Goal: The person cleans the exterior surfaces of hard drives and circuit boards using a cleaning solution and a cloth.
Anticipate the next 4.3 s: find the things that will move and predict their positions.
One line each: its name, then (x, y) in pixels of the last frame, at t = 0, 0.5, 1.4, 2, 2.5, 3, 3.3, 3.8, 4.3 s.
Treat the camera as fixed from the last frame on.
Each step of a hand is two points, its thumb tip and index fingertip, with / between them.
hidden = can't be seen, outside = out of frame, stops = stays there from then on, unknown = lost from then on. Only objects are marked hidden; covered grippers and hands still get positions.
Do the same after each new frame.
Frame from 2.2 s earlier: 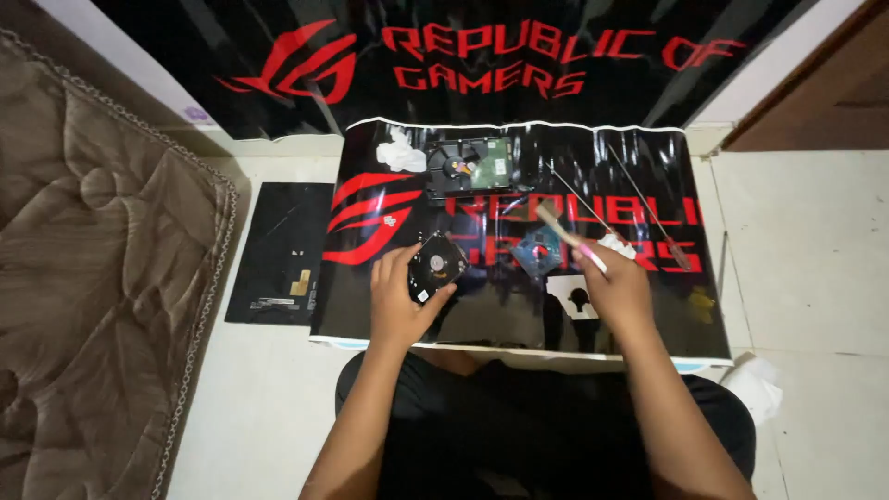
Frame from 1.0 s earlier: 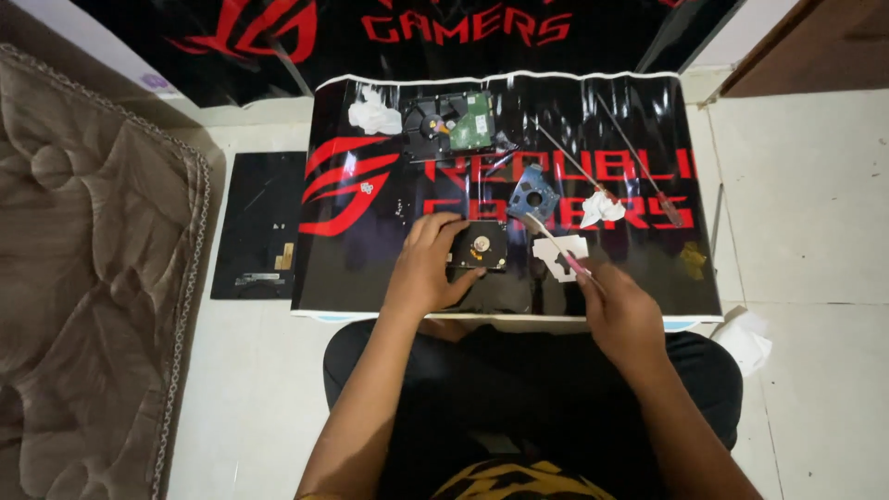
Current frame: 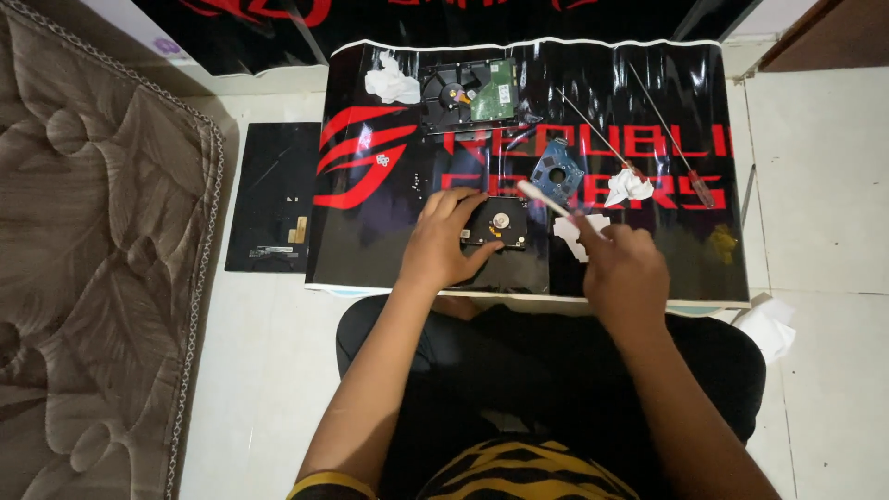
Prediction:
small black hard drive: (496, 222) (495, 223) (492, 224) (458, 188) (453, 160) (463, 129) (477, 187) (519, 223) (505, 219)
pink and white toothbrush: (569, 218) (576, 217) (569, 234) (587, 219) (582, 208) (612, 237) (593, 256) (601, 238) (651, 274)
left hand: (495, 250)/(487, 198) (496, 254)/(485, 199) (493, 252)/(483, 198) (458, 218)/(448, 161) (452, 186)/(442, 127) (465, 150)/(448, 96) (480, 208)/(461, 151) (518, 250)/(506, 186) (510, 246)/(492, 183)
right hand: (598, 251)/(576, 219) (601, 246)/(582, 217) (595, 262)/(573, 235) (622, 267)/(603, 223) (606, 252)/(600, 205) (634, 278)/(624, 236) (618, 288)/(610, 253) (626, 263)/(615, 235) (683, 307)/(667, 278)

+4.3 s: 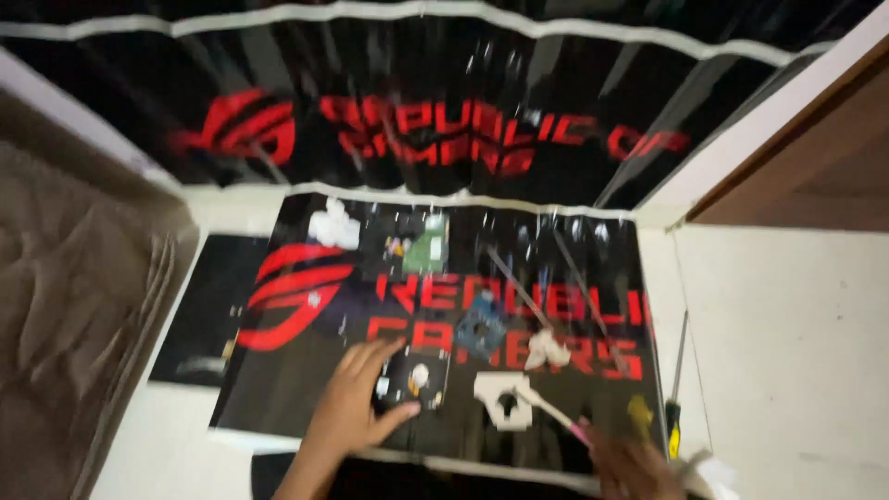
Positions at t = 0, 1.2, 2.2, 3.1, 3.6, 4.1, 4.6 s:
pink and white toothbrush: (571, 426) (473, 375) (476, 380) (453, 399) (466, 397) (453, 405) (460, 406)
left hand: (416, 406)/(401, 342) (431, 394)/(361, 348) (433, 396)/(363, 350) (434, 396)/(365, 348) (425, 408)/(384, 342) (410, 400)/(397, 341) (411, 400)/(397, 342)
right hand: (604, 465)/(585, 433) (510, 409)/(484, 377) (508, 414)/(482, 378) (487, 427)/(465, 393) (498, 434)/(475, 396) (476, 455)/(466, 407) (479, 465)/(475, 410)

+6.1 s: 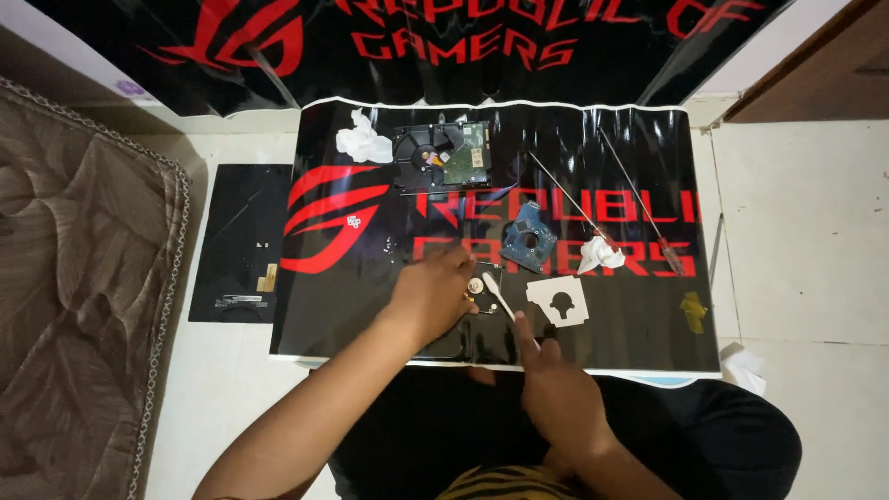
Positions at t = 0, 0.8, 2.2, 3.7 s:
left hand: (467, 304)/(468, 265) (465, 302)/(465, 254) (463, 298)/(464, 251) (469, 305)/(467, 228)

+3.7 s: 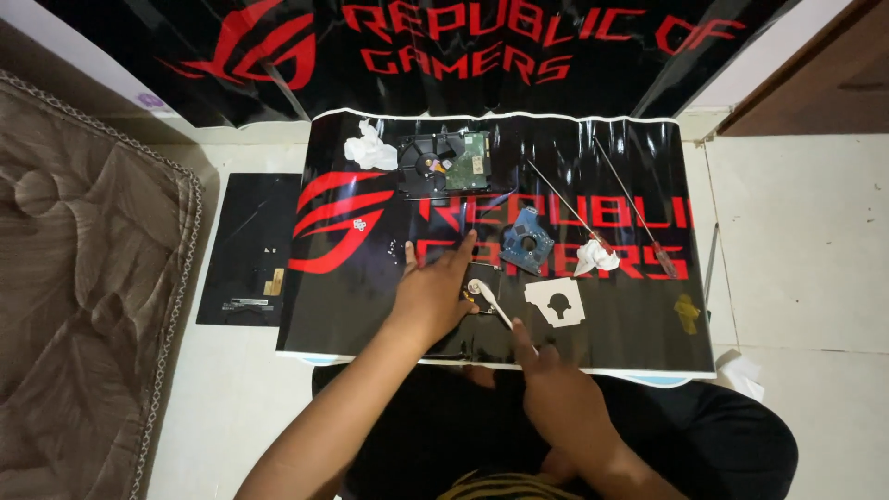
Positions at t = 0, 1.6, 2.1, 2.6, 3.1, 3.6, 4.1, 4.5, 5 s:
pink and white toothbrush: (510, 324) (511, 294) (512, 293) (509, 289) (506, 295) (498, 292) (506, 304) (489, 295) (493, 289)
right hand: (540, 386)/(521, 324) (532, 343)/(520, 288) (530, 336)/(521, 286) (538, 328)/(517, 288) (534, 330)/(512, 289) (524, 333)/(506, 285) (531, 348)/(510, 296) (518, 340)/(497, 291) (518, 332)/(503, 283)

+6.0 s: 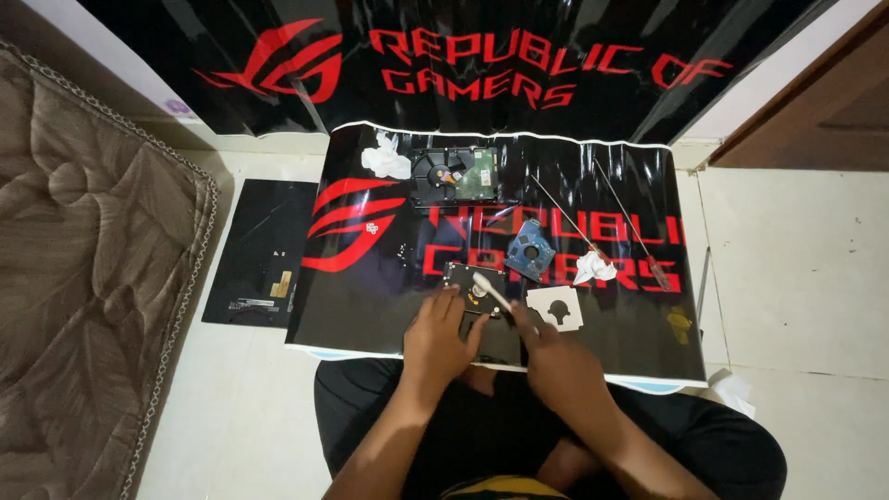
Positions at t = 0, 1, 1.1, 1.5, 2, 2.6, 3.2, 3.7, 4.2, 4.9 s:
pink and white toothbrush: (511, 310) (532, 310) (529, 305) (528, 301) (500, 296) (524, 304) (529, 301) (524, 302) (486, 292) (480, 290)
right hand: (537, 353)/(519, 302) (557, 364)/(541, 312) (551, 354)/(536, 303) (549, 349)/(534, 296) (516, 337)/(507, 290) (542, 350)/(530, 298) (547, 350)/(535, 299) (545, 344)/(526, 297) (515, 335)/(493, 293) (503, 328)/(484, 289)

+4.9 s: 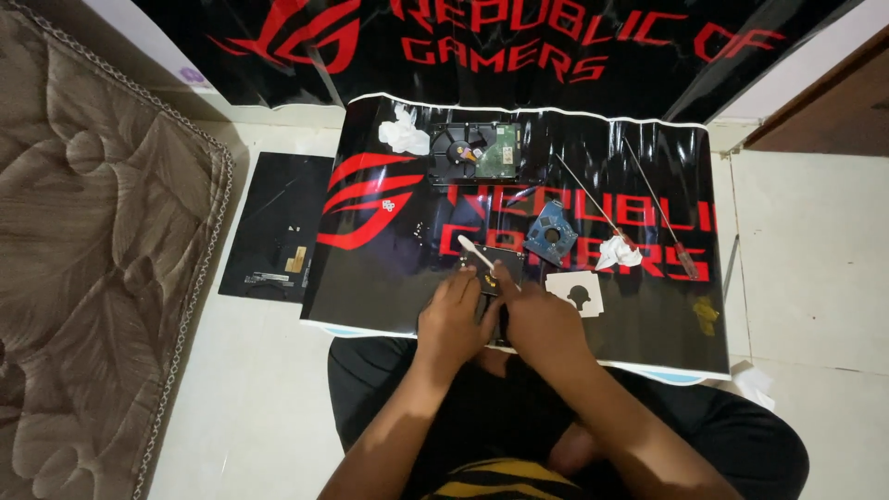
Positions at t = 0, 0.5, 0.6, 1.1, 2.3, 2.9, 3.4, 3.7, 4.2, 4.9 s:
pink and white toothbrush: (497, 271) (498, 270) (498, 274) (496, 274) (548, 289) (551, 283) (534, 274) (562, 292) (544, 286) (548, 287)
left hand: (499, 299)/(478, 281) (499, 297)/(478, 282) (498, 297)/(477, 282) (500, 296)/(478, 280) (502, 294)/(477, 276) (504, 294)/(479, 278) (504, 294)/(480, 278) (499, 295)/(479, 273) (501, 295)/(481, 274) (497, 295)/(512, 249)
right hand: (520, 310)/(501, 269) (525, 309)/(503, 270) (523, 314)/(502, 271) (519, 313)/(500, 271) (572, 338)/(553, 283) (576, 336)/(557, 279) (560, 323)/(542, 275) (585, 346)/(573, 289) (562, 333)/(551, 281) (564, 339)/(557, 288)

